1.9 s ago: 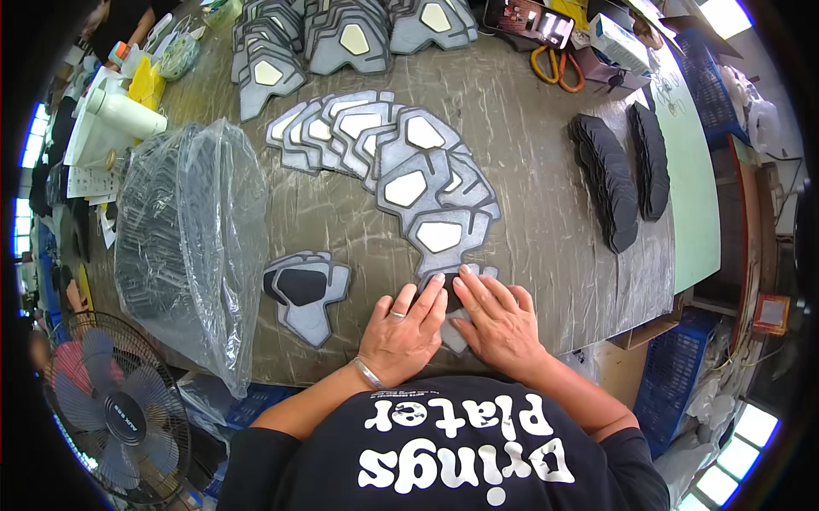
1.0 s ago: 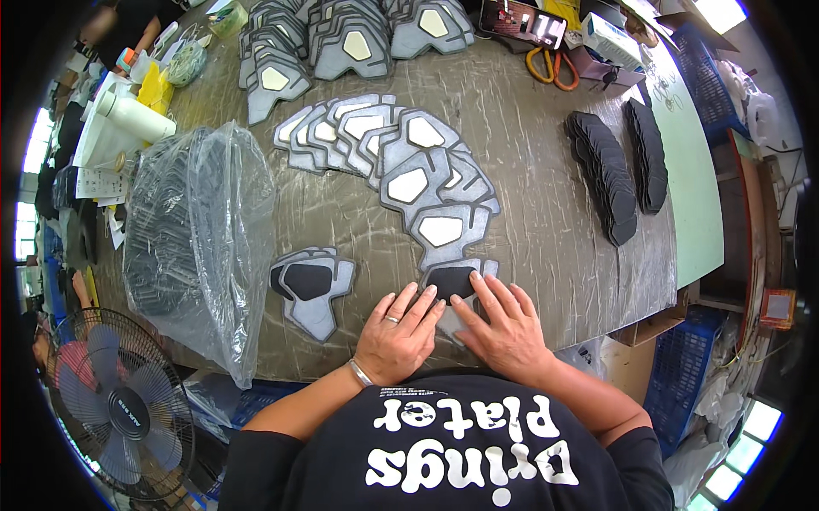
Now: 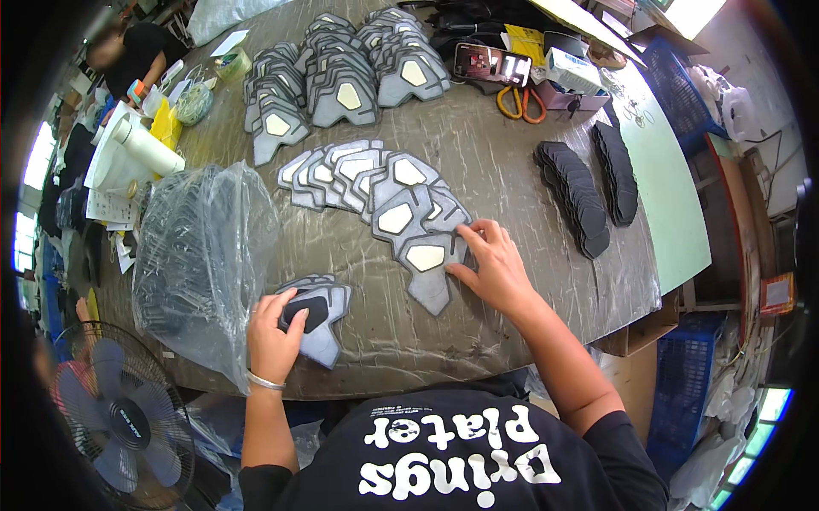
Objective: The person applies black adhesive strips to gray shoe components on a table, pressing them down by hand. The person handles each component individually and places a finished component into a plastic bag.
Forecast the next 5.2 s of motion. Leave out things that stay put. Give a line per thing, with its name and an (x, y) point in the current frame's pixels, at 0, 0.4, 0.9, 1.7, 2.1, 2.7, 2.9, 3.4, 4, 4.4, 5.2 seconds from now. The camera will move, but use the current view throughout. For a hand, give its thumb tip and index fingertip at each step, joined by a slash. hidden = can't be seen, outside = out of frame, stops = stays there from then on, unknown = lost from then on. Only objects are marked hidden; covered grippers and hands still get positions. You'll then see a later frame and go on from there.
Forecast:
gray shoe component: (430, 264) (450, 314) stops
black adhesive patch: hidden hidden hidden hidden (597, 226) (626, 231) (701, 243) (504, 256) (475, 292) (445, 303) (442, 301)
left hand: (307, 314)/(298, 290) (433, 328)/(436, 294) (533, 267)/(559, 238) (550, 204)/(584, 183) (566, 212)/(585, 190) (566, 215)/(586, 195) (572, 213)/(586, 196) (473, 259)/(474, 259) (431, 336)/(432, 319) (432, 346)/(431, 327) (441, 347)/(443, 316)
right hand: (456, 263)/(463, 225) (483, 288)/(481, 275) (594, 229)/(598, 228) (581, 229)/(599, 220) (573, 231)/(579, 226) (631, 245)/(627, 244) (700, 266)/(696, 261) (493, 291)/(508, 271) (497, 293)/(498, 304) (473, 303)/(479, 313) (472, 304)/(478, 314)

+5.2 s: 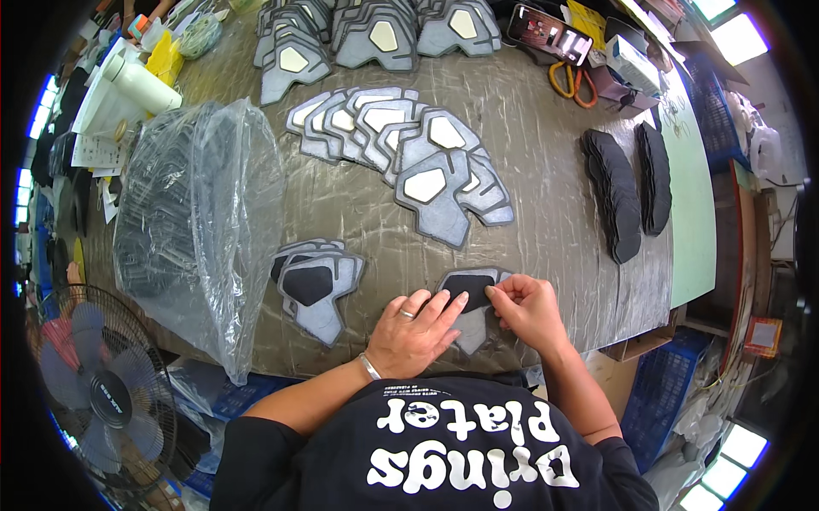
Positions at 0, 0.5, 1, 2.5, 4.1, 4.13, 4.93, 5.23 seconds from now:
gray shoe component: (433, 192) (433, 192) (433, 192) (433, 192) (434, 194) (434, 194) (476, 236) (496, 281)
gray shoe component: (481, 190) (481, 190) (481, 190) (481, 190) (481, 190) (481, 190) (481, 190) (459, 195)
black adhesive patch: (468, 290) (472, 290) (307, 284) stops
left hand: (450, 332)/(458, 300) (451, 323)/(463, 293) (447, 325)/(460, 291) (438, 335)/(451, 305) (393, 269)/(365, 212) (403, 258)/(376, 199) (447, 204)/(443, 165) (440, 195)/(445, 157)
right hand: (489, 289)/(494, 299) (491, 293)/(505, 291) (471, 336)/(473, 291) (463, 320)/(459, 282) (457, 178)/(476, 150) (457, 177)/(473, 151) (505, 239)/(506, 210) (521, 276)/(512, 250)

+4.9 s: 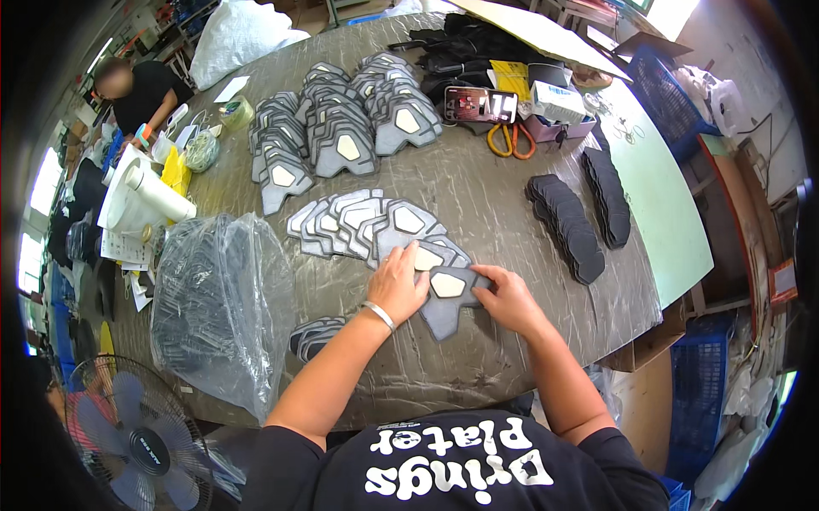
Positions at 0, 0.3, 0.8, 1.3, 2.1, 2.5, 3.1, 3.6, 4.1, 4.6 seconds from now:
gray shoe component: (447, 294) (468, 327) (474, 341) (469, 350) (452, 347) stops
gray shoe component: (427, 259) (431, 263) (437, 273) (453, 299) (447, 295) stops
black adhesive patch: hidden hidden hidden hidden hidden hidden hidden (573, 252) (579, 260) (593, 339)
left hand: (424, 274)/(415, 242) (418, 267)/(415, 236) (416, 271)/(416, 242) (432, 300)/(428, 271) (437, 368)/(433, 353) (528, 298)/(538, 274) (545, 245)/(570, 225) (548, 248)/(570, 226) (547, 256)/(569, 235) (576, 281)/(578, 246)
right hand: (477, 291)/(475, 267) (497, 319)/(486, 299) (504, 336)/(493, 316) (495, 342)/(482, 326) (566, 254)/(578, 245) (570, 250)/(572, 248) (572, 245)/(575, 241) (574, 252)/(579, 244) (586, 264)/(588, 260) (604, 338)/(612, 335)

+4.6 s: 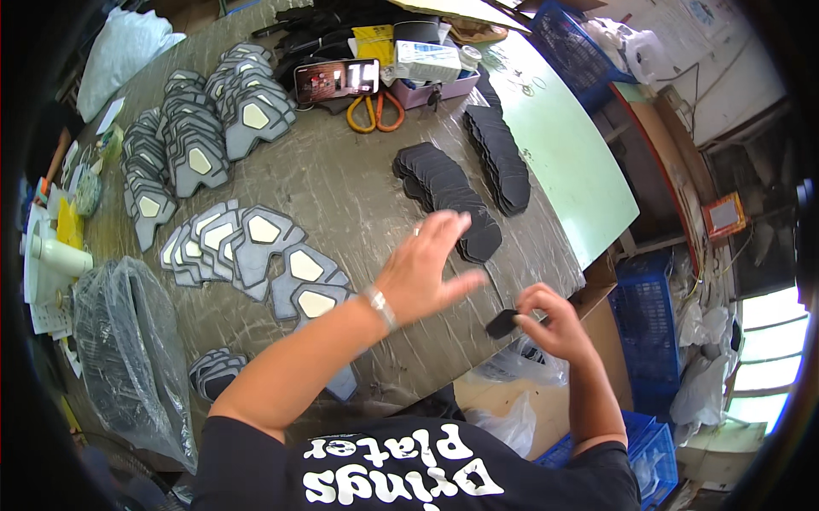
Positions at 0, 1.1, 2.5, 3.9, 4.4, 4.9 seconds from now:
gray shoe component: (339, 377) (339, 377) (339, 377) (338, 352) stops
black adhesive patch: (503, 323) (344, 347) (339, 343) (335, 340) stops
left hand: (466, 266)/(463, 224) (341, 384)/(332, 367) (342, 369)/(335, 335) (322, 354)/(321, 333) (319, 355)/(321, 332) (320, 354)/(329, 325)
right hand: (517, 320)/(525, 316) (356, 339)/(368, 353) (361, 354)/(343, 332) (341, 355)/(340, 322) (366, 353)/(355, 327) (364, 346)/(364, 312)

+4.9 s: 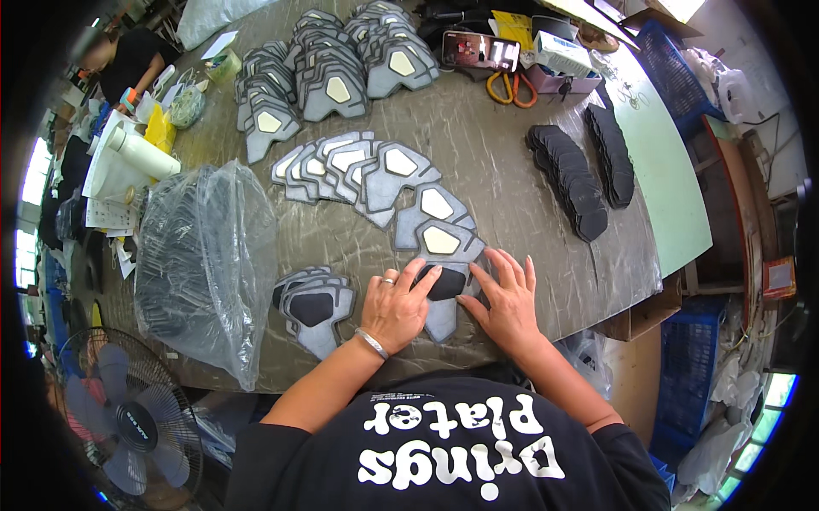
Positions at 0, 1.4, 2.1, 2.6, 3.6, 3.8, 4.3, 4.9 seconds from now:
gray shoe component: (443, 294) (319, 304) stops
gray shoe component: (444, 244) (452, 253) (461, 257) (461, 257) (461, 257) (461, 257) (467, 286) (467, 290)
black adhesive patch: (443, 282) (310, 302) stops
black adhesive patch: hidden hidden (574, 208) (650, 219) (465, 267) (471, 284) (499, 279) (468, 284)
left hand: (419, 297)/(438, 269) (429, 282)/(417, 244) (556, 219)/(568, 198) (561, 216)/(568, 199) (437, 258)/(437, 260) (454, 280)/(450, 271) (469, 328)/(457, 268) (457, 331)/(448, 295)
right hand: (464, 298)/(474, 265) (564, 211)/(577, 203) (580, 204)/(577, 208) (653, 235)/(651, 229) (507, 273)/(511, 259) (488, 287)/(496, 290) (516, 270)/(517, 282) (485, 279)/(491, 292)

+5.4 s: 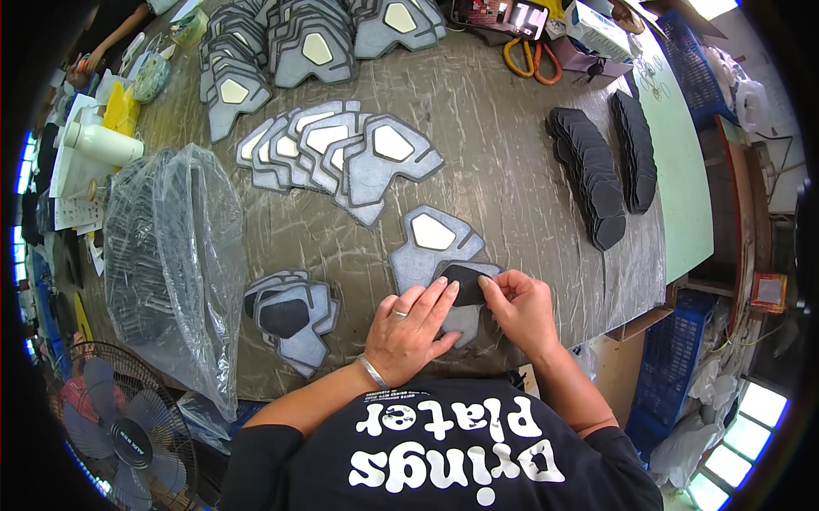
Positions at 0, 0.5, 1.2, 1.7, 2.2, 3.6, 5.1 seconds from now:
gray shoe component: (465, 295) (465, 295) (465, 295) (465, 295) (468, 292) (306, 328) (306, 328)
gray shoe component: (431, 240) (431, 240) (431, 240) (431, 240) (431, 240) (472, 272) (467, 268)
black adhesive patch: (465, 285) (465, 284) (462, 282) (462, 282) (466, 281) (297, 320) (297, 320)
left hand: (452, 334)/(449, 291) (458, 329)/(460, 279) (445, 342)/(448, 298) (446, 339)/(448, 300) (448, 335)/(449, 297) (452, 304)/(447, 251) (444, 292)/(451, 267)
right hand: (482, 282)/(489, 291) (484, 287)/(498, 284) (471, 336)/(473, 302) (469, 328)/(464, 300) (488, 316)/(499, 280) (583, 198)/(595, 190) (523, 247)/(526, 255)

